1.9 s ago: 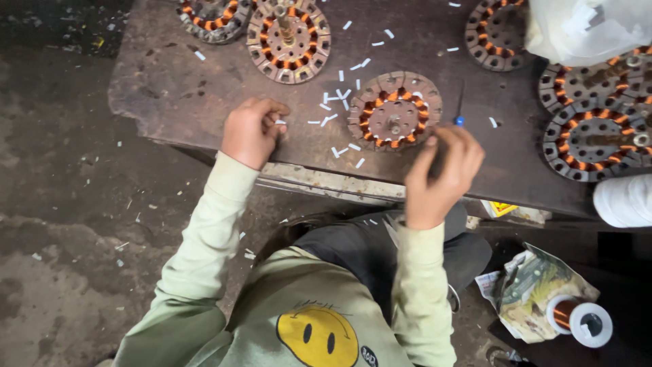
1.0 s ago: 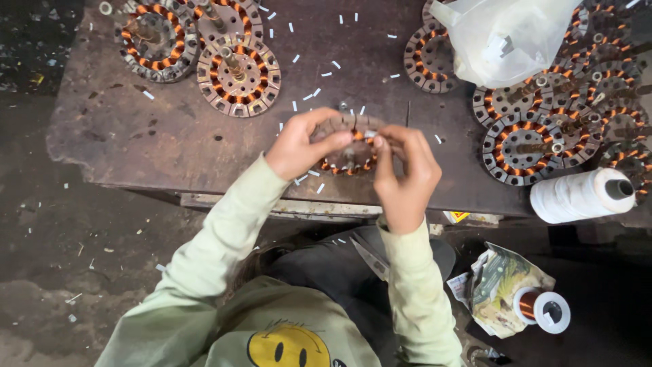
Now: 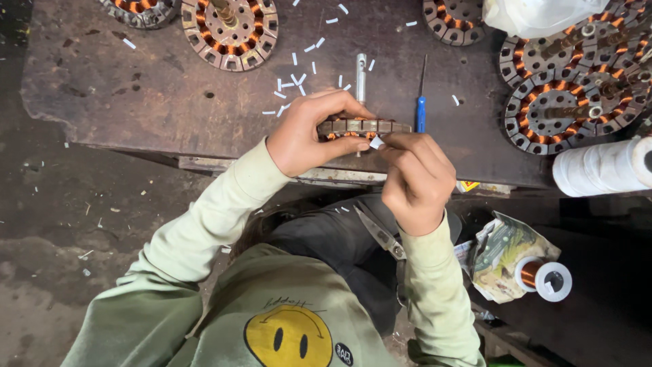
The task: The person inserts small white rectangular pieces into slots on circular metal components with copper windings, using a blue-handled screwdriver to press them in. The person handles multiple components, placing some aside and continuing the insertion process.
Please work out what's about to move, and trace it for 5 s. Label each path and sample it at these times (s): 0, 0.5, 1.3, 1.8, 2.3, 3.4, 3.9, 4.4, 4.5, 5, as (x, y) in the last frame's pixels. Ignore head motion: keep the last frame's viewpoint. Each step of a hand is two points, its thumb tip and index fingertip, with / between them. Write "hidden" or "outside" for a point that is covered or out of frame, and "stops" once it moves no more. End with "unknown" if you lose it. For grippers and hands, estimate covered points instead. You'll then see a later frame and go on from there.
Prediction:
copper-wound stator with shaft: (363, 128) (363, 128) (363, 128) (361, 127) (365, 141) (367, 149) (365, 152) (369, 116) (369, 111) (373, 112)
blue-handled screwdriver: (421, 98) (421, 98) (421, 98) (421, 98) (421, 98) (421, 98) (421, 98) (421, 98) (428, 89) (395, 143)
small white insulation piece: (376, 143) (375, 143) (379, 134) (375, 130) (371, 152) (369, 149) (371, 156) (372, 125) (372, 117) (374, 119)
left hand: (364, 149)/(367, 119) (364, 149)/(368, 118) (370, 144)/(373, 119) (369, 153)/(369, 115) (366, 161)/(367, 132) (364, 168)/(365, 134) (361, 175)/(366, 141) (366, 138)/(365, 107) (366, 132)/(364, 99) (371, 132)/(365, 99)
right hand: (396, 162)/(389, 153) (396, 162)/(385, 148) (382, 166)/(376, 141) (389, 150)/(385, 130) (369, 162)/(396, 133) (365, 165)/(390, 138) (362, 171)/(389, 150) (416, 94)/(437, 95) (424, 92)/(439, 95) (404, 177)/(398, 137)

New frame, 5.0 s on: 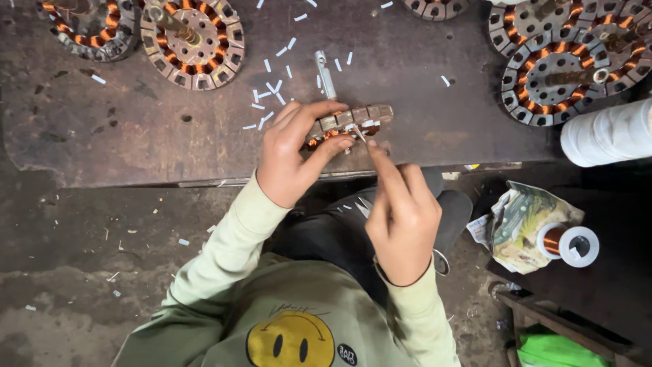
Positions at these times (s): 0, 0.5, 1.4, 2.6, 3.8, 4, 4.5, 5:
copper-wound stator with shaft: (344, 124) (342, 127) (342, 126) (353, 131) (343, 130) (341, 125) (327, 106) (328, 110)
blue-handled screwdriver: (373, 153) (363, 149) (380, 142) (363, 154) (379, 202) (387, 189) (405, 89) (402, 110)
left hand: (349, 142)/(337, 108) (350, 140)/(336, 112) (350, 135)/(340, 110) (352, 149)/(350, 114) (348, 139)/(337, 111) (344, 129)/(330, 103) (324, 83)/(315, 64) (318, 103)/(298, 64)
right hand: (390, 185)/(376, 146) (376, 193)/(366, 142) (397, 176)/(376, 134) (346, 171)/(363, 156) (371, 210)/(365, 195) (380, 207)/(375, 195) (390, 88)/(395, 78) (387, 106)/(407, 88)

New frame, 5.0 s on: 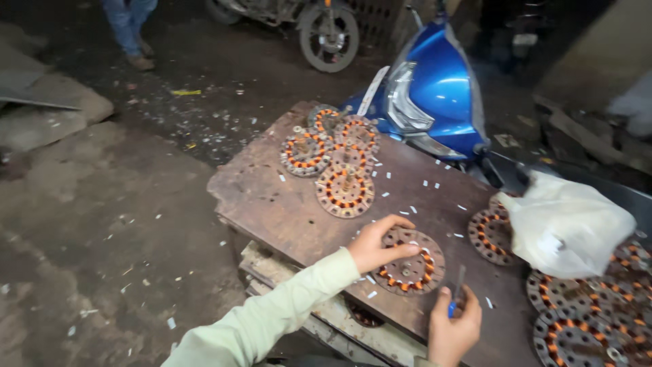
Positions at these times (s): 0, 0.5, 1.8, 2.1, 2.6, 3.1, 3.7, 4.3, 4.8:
blue-handled screwdriver: (454, 299) (455, 287) (446, 292) (448, 290) (443, 289) stops
small white insulation piece: hidden hidden hidden hidden hidden hidden hidden (279, 207) (386, 242)
left hand: (413, 251)/(409, 228) (440, 245)/(437, 215) (620, 260)/(638, 251) (601, 244)/(605, 242) (303, 224)/(298, 222) (291, 218)/(279, 217) (285, 210)/(287, 205) (282, 201)/(284, 197) (375, 242)/(380, 231)
right hand: (445, 288)/(464, 285) (445, 278)/(448, 272) (442, 279)/(441, 275) (441, 280)/(446, 273) (457, 278)/(463, 281) outside outside outside outside

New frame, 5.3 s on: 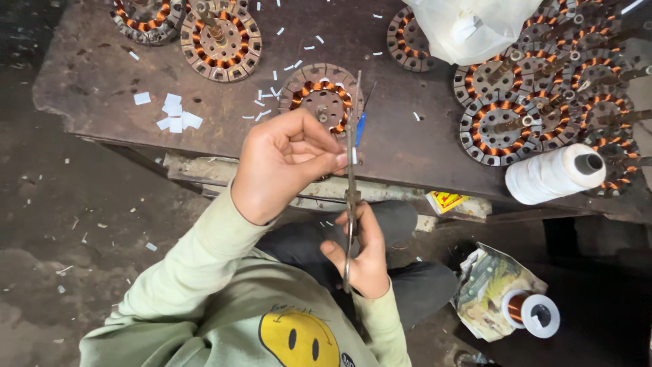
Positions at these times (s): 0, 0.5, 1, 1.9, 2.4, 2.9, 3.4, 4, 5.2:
copper-wound stator with shaft: (321, 102) (321, 102) (321, 102) (321, 101) (321, 124) (322, 128) (328, 132) (336, 132) (325, 149)
large metal scissors: (352, 194) (365, 209) (357, 262) (333, 205) stops
small white insulation piece: (350, 156) (365, 166) (297, 129) (316, 111) (327, 108) (325, 117) (329, 114) (333, 115) hidden
left hand: (340, 160)/(332, 146) (354, 168)/(344, 153) (290, 128)/(296, 119) (302, 89)/(289, 60) (315, 121)/(317, 94) (312, 121)/(325, 99) (319, 125)/(329, 104) (320, 129)/(334, 99) (325, 147)/(320, 119)
right hand: (319, 245)/(340, 224) (340, 245)/(359, 250) (368, 292)/(374, 284) (320, 116)/(321, 109) (339, 120)/(338, 108) (336, 140)/(331, 119) (339, 135)/(334, 116) (333, 141)/(326, 118) (321, 145)/(335, 111)

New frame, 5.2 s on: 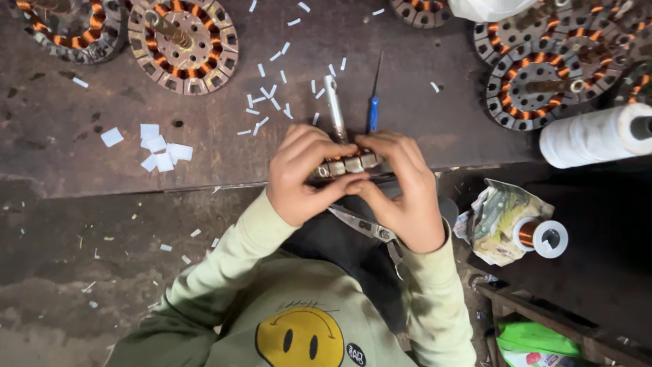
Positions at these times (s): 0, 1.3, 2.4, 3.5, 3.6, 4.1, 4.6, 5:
copper-wound stator with shaft: (346, 163) (344, 166) (352, 140) (362, 139) (364, 140) (363, 143) (376, 159) (364, 140)
blue-handled screwdriver: (374, 97) (374, 97) (422, 173) (392, 153) (402, 156) (398, 166) (403, 168) (407, 170)
small white insulation piece: hidden (345, 159) hidden hidden hidden (378, 143) stops
left hand: (357, 181)/(346, 151) (342, 174)/(342, 151) (356, 155)/(349, 120) (375, 146)/(369, 122) (375, 147)/(371, 123) (373, 152)/(372, 125) (384, 169)/(386, 146) (374, 150)/(369, 121)
right hand: (353, 182)/(364, 139) (338, 179)/(359, 149) (427, 180)/(433, 161) (406, 193)/(399, 141) (412, 188)/(405, 151) (400, 184)/(398, 164) (410, 224)/(404, 166) (411, 220)/(411, 165)

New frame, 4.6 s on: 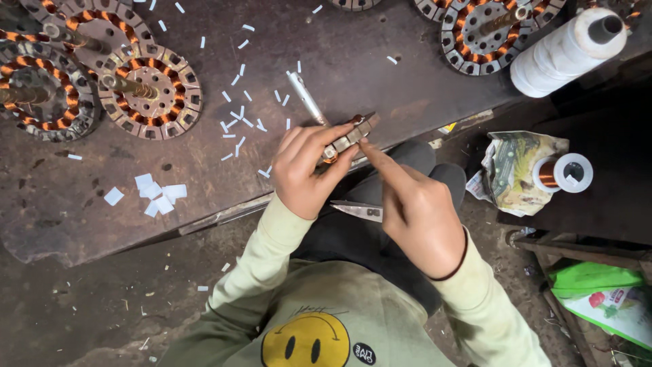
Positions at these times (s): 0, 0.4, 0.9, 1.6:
copper-wound stator with shaft: (339, 141) (324, 127) (325, 126) (338, 147)
left hand: (351, 148)/(343, 126) (337, 134)/(322, 108) (335, 133)/(323, 110) (348, 150)/(340, 133)
right hand: (391, 191)/(364, 138) (391, 187)/(370, 136) (364, 187)/(348, 128) (394, 184)/(365, 146)

